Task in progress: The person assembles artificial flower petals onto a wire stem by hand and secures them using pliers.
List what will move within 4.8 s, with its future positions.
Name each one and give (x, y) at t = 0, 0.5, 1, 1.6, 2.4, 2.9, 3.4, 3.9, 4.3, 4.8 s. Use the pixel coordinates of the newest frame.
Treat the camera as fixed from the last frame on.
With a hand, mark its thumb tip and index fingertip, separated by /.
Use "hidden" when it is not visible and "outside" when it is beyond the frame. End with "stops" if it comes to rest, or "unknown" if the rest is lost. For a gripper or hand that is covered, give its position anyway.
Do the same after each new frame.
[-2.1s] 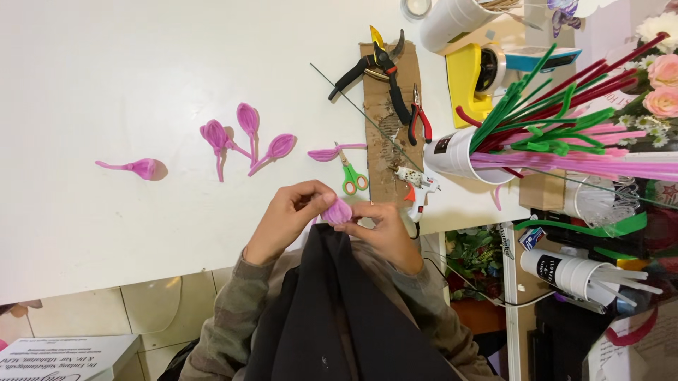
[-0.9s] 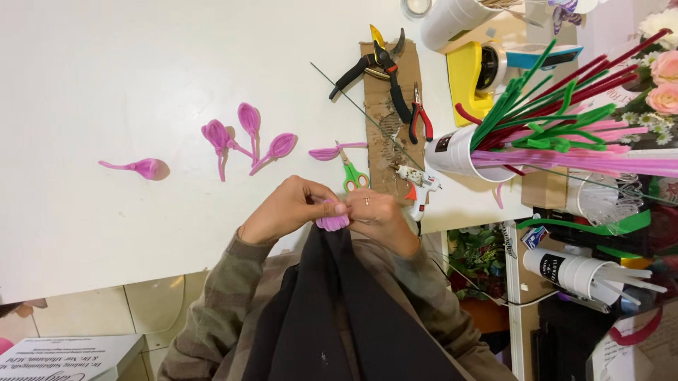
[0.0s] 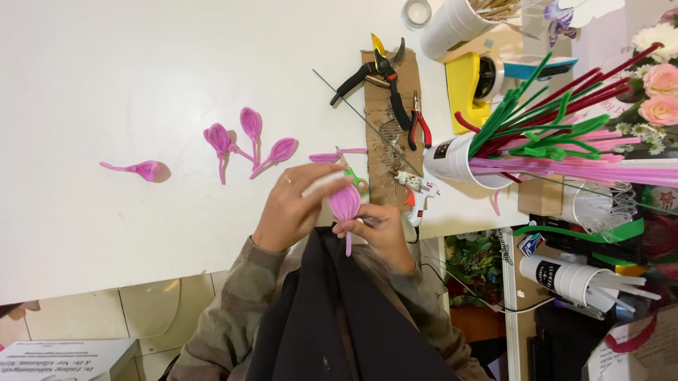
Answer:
pink pipe-cleaner petal: (344, 203) (337, 218) (342, 213) (354, 212) (353, 204) (347, 198) (346, 202) (342, 203) (341, 206) (342, 200)
left hand: (317, 187)/(350, 179) (331, 198)/(345, 193) (339, 193)/(350, 186) (340, 204)/(344, 199) (342, 202)/(348, 193) (335, 199)/(336, 194) (341, 198)/(341, 191) (338, 197)/(338, 192) (334, 196)/(335, 198) (336, 196)/(336, 189)
right hand: (339, 225)/(341, 227) (330, 242)/(331, 245) (359, 207)/(347, 219) (343, 206)/(347, 201) (352, 198)/(347, 189) (347, 198)/(344, 192) (350, 197)/(346, 197) (350, 198)/(348, 198) (347, 194)/(344, 190) (349, 189)/(347, 182)

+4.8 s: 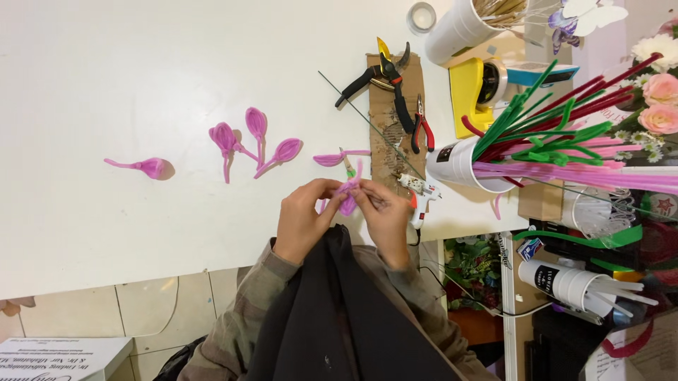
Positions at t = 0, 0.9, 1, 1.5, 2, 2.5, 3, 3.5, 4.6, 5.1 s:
pink pipe-cleaner petal: (347, 199) (338, 190) (337, 193) (339, 194) (338, 208) (324, 198) (312, 201) (303, 198) (303, 197) (308, 190)
left hand: (342, 195)/(342, 188) (334, 189)/(334, 182) (338, 193)/(336, 185) (338, 203)/(335, 193) (336, 206)/(338, 198) (312, 196)/(323, 183) (306, 209)/(307, 186) (297, 196)/(303, 179) (291, 194)/(300, 184) (292, 188)/(293, 180)
right hand: (355, 188)/(352, 181) (344, 188)/(342, 180) (346, 189)/(343, 179) (345, 199)/(342, 190) (340, 208)/(344, 198) (325, 194)/(330, 186) (310, 199)/(313, 189) (301, 195)/(303, 181) (304, 191)/(305, 180) (297, 199)/(302, 181)

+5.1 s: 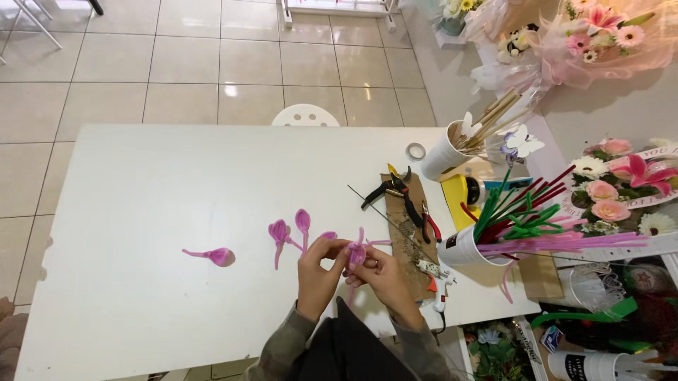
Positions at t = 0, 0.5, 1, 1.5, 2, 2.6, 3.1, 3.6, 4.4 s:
left hand: (350, 249)/(351, 242) (347, 248)/(346, 247) (353, 246)/(355, 241) (353, 244)/(356, 239) (349, 245)/(353, 244) (358, 259)/(358, 248) stops
right hand: (346, 265)/(348, 253) (346, 268)/(346, 275) (358, 256)/(356, 242) (358, 256)/(353, 251) (348, 267)/(342, 283) (353, 258)/(356, 256) (360, 257)/(362, 253) (360, 262)/(363, 260) (355, 262)/(360, 257)

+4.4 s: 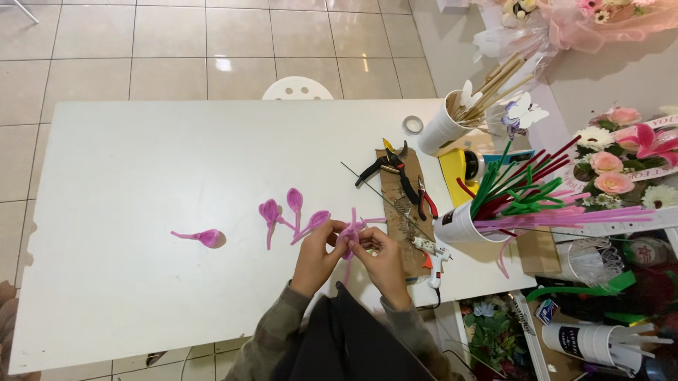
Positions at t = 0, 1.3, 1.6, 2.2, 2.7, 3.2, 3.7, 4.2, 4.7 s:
right hand: (347, 242)/(352, 237) (350, 246)/(353, 239) (347, 252)/(351, 240) (362, 236)/(362, 233) (369, 251)/(358, 237) (349, 264)/(351, 259) (347, 260)/(351, 260) (346, 260)/(346, 259) (340, 265)/(344, 272)

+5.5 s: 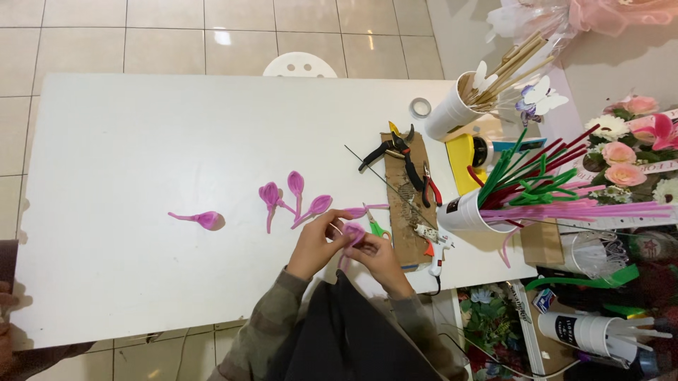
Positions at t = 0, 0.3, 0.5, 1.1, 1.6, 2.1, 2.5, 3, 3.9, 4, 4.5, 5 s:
pink pipe-cleaner petal: (354, 233) (349, 226) (342, 232) (332, 239) (325, 237) (361, 181) (360, 190) stops
pink pipe-cleaner petal: (355, 213) (355, 213) (355, 213) (355, 213) (355, 213) (355, 213) (348, 216) (348, 211) (337, 192) stops
green wire stem: (390, 188) (390, 188) (390, 188) (390, 188) (390, 188) (390, 188) (390, 188) (390, 188) (393, 186) (393, 188) (378, 190) (298, 188)
left hand: (352, 237)/(351, 216) (311, 223)/(307, 212) (262, 211)/(249, 205) (274, 220)/(261, 213) (274, 221)/(264, 215) (273, 223)/(265, 216) (297, 215)/(293, 208) (321, 217)/(314, 210) (327, 232)/(319, 213) (328, 231)/(321, 212) (352, 207)/(353, 193) (317, 192)/(329, 186)
right hand: (341, 251)/(344, 241) (343, 240)/(344, 248) (338, 244)/(339, 252) (329, 244)/(339, 248) (323, 244)/(331, 235) (360, 201)/(364, 187) (344, 224)/(347, 218) (348, 220)/(350, 215) (399, 204)/(405, 191) (399, 202)/(402, 192) (382, 195)/(385, 195) (387, 206)/(398, 195)

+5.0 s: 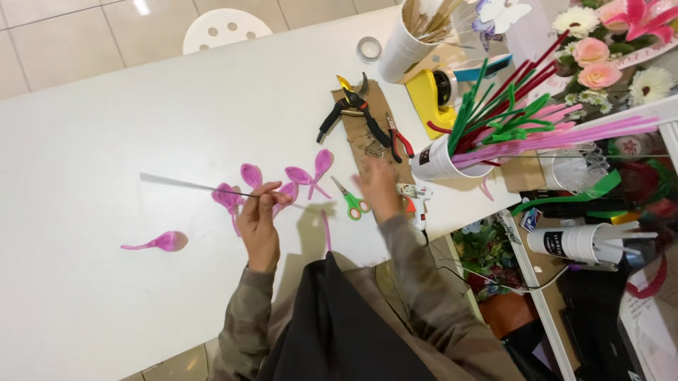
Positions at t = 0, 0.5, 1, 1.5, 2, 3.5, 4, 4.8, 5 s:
green wire stem: (242, 195) (226, 210) (267, 196) (242, 207) (228, 194) (270, 201) (273, 202) (283, 193) (283, 193)
red and black needle-nose pliers: (395, 137) (394, 133) (345, 162) (349, 215) (346, 233) (319, 220) stops
left hand: (263, 194)/(276, 182) (227, 211)/(245, 192) (277, 196)/(290, 186) (240, 211)/(271, 203) (214, 195)/(217, 188) (260, 204)/(259, 201) (264, 204)/(263, 201) (262, 200)/(266, 198) (261, 199)/(268, 197)
right hand: (353, 176)/(362, 161) (388, 146)/(402, 139) (359, 170)/(359, 187) (377, 225)/(359, 247) (350, 251)/(352, 261) (304, 196)/(375, 144) (302, 187)/(372, 122) (299, 185)/(357, 113) (301, 184)/(354, 112)

